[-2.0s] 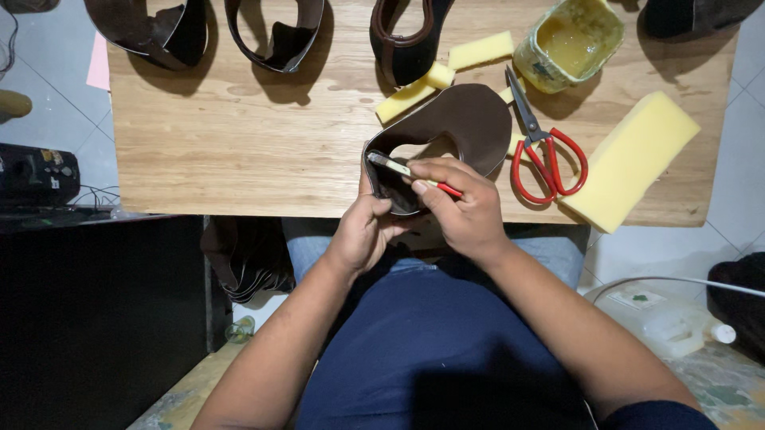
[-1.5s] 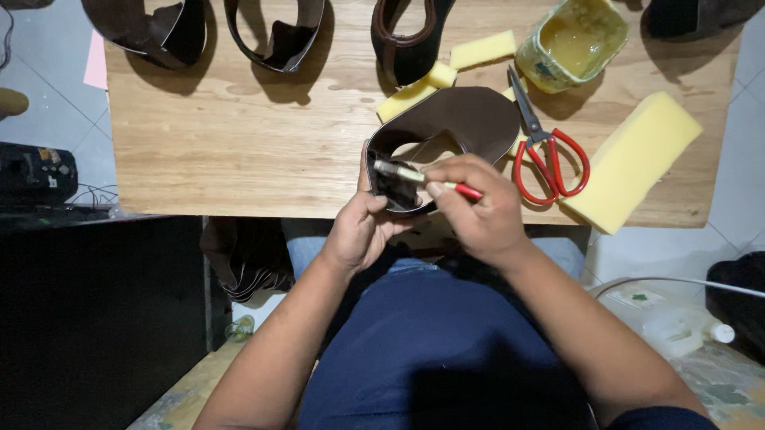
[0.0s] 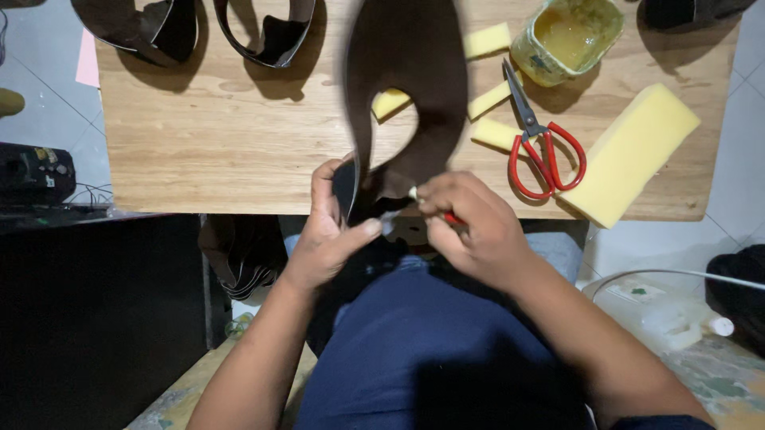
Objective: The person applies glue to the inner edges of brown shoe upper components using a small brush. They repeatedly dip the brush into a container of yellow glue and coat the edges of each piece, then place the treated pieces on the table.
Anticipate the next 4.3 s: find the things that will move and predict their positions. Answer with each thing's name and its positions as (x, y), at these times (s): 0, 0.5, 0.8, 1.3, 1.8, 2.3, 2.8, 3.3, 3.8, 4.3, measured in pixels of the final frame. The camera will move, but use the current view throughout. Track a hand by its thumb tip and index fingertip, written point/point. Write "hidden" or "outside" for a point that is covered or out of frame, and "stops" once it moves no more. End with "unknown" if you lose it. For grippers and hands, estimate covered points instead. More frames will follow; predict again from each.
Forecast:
brown and black shoe upper: (404, 107) (349, 108) (308, 140) (321, 184) (330, 205) (333, 147) (335, 139) (350, 106) (354, 97) (357, 96)
small glue brush with red-tipped handle: (428, 203) (417, 163) (405, 172) (414, 176) (428, 180) (424, 176) (420, 193) (414, 178) (421, 175) (428, 171)
left hand: (376, 226)/(352, 162) (391, 205)/(359, 180) (335, 195)/(330, 182) (368, 176)/(365, 173) (380, 182)/(370, 159) (381, 163)/(388, 155) (383, 160)/(389, 141) (364, 164)/(385, 144) (373, 155)/(392, 139) (374, 153)/(388, 142)
right hand: (436, 221)/(434, 207) (415, 175)/(415, 160) (406, 185)/(405, 175) (428, 202)/(417, 190) (435, 191)/(434, 178) (428, 202)/(427, 188) (428, 201)/(426, 191) (422, 206)/(418, 194) (429, 201)/(426, 189) (437, 197)/(439, 189)

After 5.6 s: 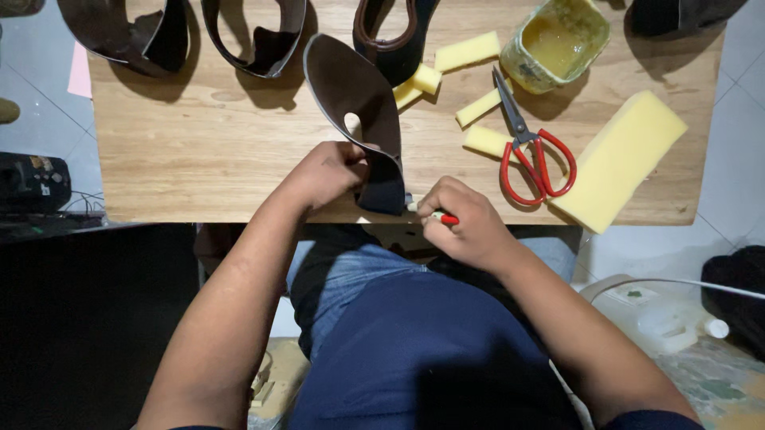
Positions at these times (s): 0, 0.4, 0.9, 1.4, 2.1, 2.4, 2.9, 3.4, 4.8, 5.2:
brown and black shoe upper: (359, 117) (348, 115) (344, 115) (326, 134) (374, 145) outside outside outside hidden hidden
small glue brush with red-tipped handle: (426, 211) (412, 194) (419, 185) (462, 160) (461, 150) stops
left hand: (366, 172)/(373, 170) (368, 173)/(379, 156) (360, 178)/(373, 156) (345, 190)/(365, 153) (320, 151)/(333, 145) (331, 122)/(326, 124) (339, 107)/(329, 106) (342, 99)/(326, 104) (336, 164)/(246, 103) (336, 137)/(256, 101)
right hand: (431, 222)/(430, 213) (415, 206)/(407, 199) (425, 207)/(425, 199) (467, 148)/(502, 113) (426, 118)/(420, 103) outside unknown

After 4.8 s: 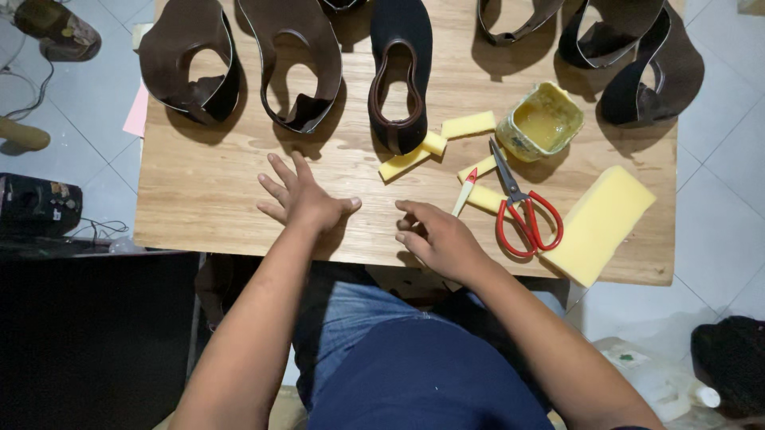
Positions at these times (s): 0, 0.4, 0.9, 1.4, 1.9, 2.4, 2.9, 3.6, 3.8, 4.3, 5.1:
brown and black shoe upper: (400, 69) (400, 69) (395, 72) (400, 132) (447, 166) (450, 161) (403, 226) (446, 227) stops
left hand: (361, 206)/(292, 151) (362, 184)/(300, 151) (361, 254)/(330, 184) (359, 246)/(356, 266) (370, 258)/(385, 270) (379, 259)/(388, 266) (367, 257)/(363, 216) (421, 277)/(346, 206) (420, 278)/(367, 206) (429, 359)/(461, 334) (458, 336)/(444, 227)
right hand: (400, 238)/(399, 206) (398, 190)/(407, 140) (403, 174)/(400, 139) (410, 229)/(413, 214) (418, 255)/(427, 227) (421, 223)/(422, 219) (425, 261)/(411, 246) (412, 299)/(398, 268) (414, 299)/(419, 274) (412, 352)/(431, 321) (442, 317)/(426, 318)

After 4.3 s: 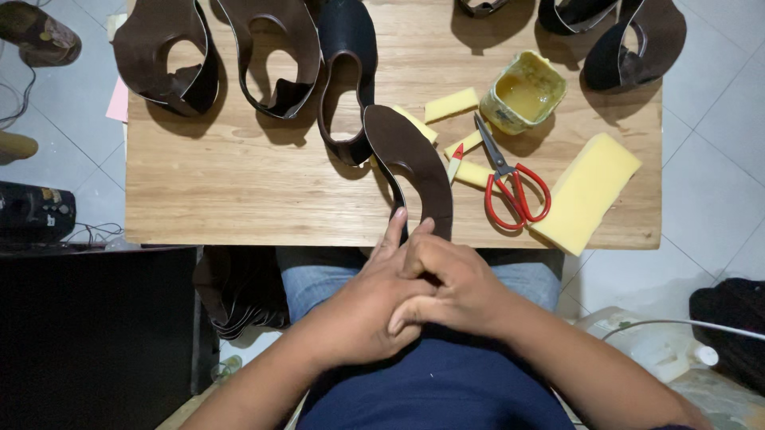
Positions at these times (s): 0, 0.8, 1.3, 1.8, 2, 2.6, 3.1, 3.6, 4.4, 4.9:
left hand: (418, 320)/(447, 292) (443, 293)/(422, 184) (457, 292)/(452, 200) (440, 252)/(440, 206) (422, 222)/(422, 179) (429, 261)/(453, 231) (451, 258)/(464, 237) (429, 235)/(435, 199) (430, 250)/(418, 188) (429, 240)/(399, 178)
right hand: (401, 314)/(418, 284) (429, 278)/(413, 282) (431, 263)/(418, 268) (419, 262)/(394, 148) (441, 220)/(386, 138) (435, 244)/(418, 258) (450, 248)/(436, 274) (437, 254)/(432, 232) (430, 264)/(411, 243) (415, 257)/(408, 231)

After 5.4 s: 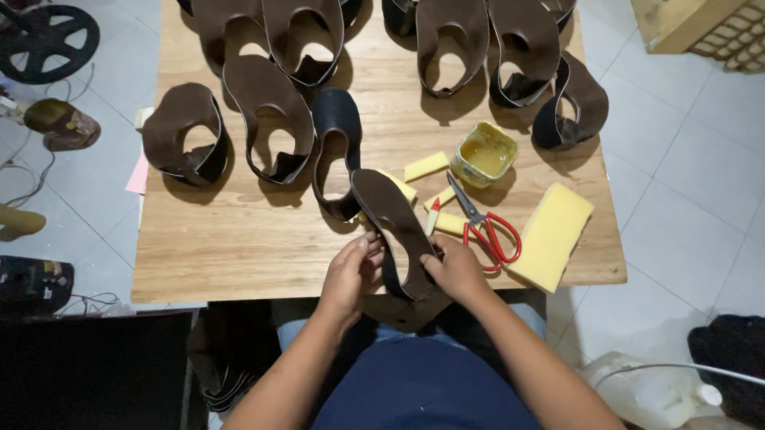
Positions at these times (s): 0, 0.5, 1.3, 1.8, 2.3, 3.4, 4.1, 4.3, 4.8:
small glue brush with red-tipped handle: (432, 222) (432, 222) (432, 222) (425, 227) (490, 146) (418, 217) (498, 162) (495, 146) (443, 201)
brown and black shoe upper: (394, 233) (364, 249) (349, 238) (341, 240) (348, 239) (344, 243) (350, 239) stops
left hand: (362, 242)/(376, 236) (380, 219)/(384, 226) (399, 232)/(392, 222) (370, 227)/(377, 213) (377, 234)/(383, 217) (372, 236)/(377, 211) (377, 249)/(388, 225) (377, 243)/(393, 216) (380, 243)/(393, 214)
right hand: (421, 254)/(431, 237) (409, 226)/(421, 204) (416, 217)/(418, 214) (418, 231)/(443, 210) (488, 148)/(497, 143) (425, 229)/(424, 225) (495, 165)/(492, 166) (496, 143)/(502, 138) (457, 204)/(457, 196)

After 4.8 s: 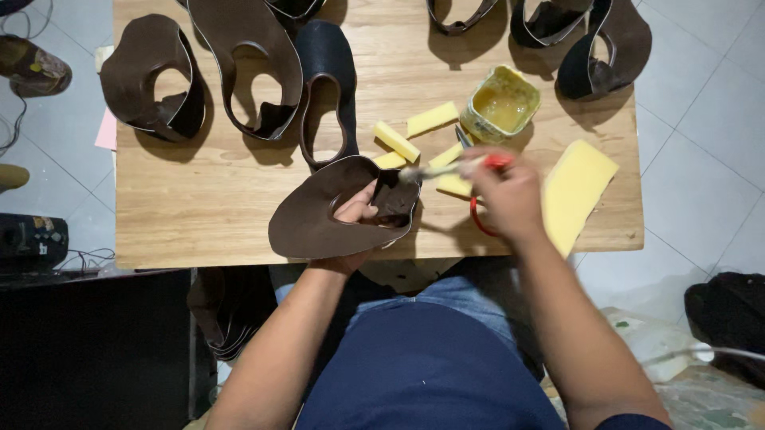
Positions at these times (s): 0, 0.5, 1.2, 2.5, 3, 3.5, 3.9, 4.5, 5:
small glue brush with red-tipped handle: (454, 168) (408, 189) (411, 203) (421, 185) (435, 189) (520, 125) (539, 81) (417, 181) (419, 195)
left hand: (378, 209)/(393, 175) (371, 212)/(389, 183) (374, 217)/(389, 181) (384, 209)/(387, 176) (374, 206)/(384, 177) (386, 208)/(387, 176) (380, 206)/(392, 190) (377, 211)/(392, 179) (378, 202)/(379, 204)
right hand: (468, 166)/(468, 156) (417, 198)/(417, 185) (418, 207)/(419, 198) (422, 178)/(417, 180) (437, 186)/(433, 183) (511, 131)/(511, 125) (534, 83)/(546, 81) (422, 181)/(417, 176) (421, 194)/(418, 190)

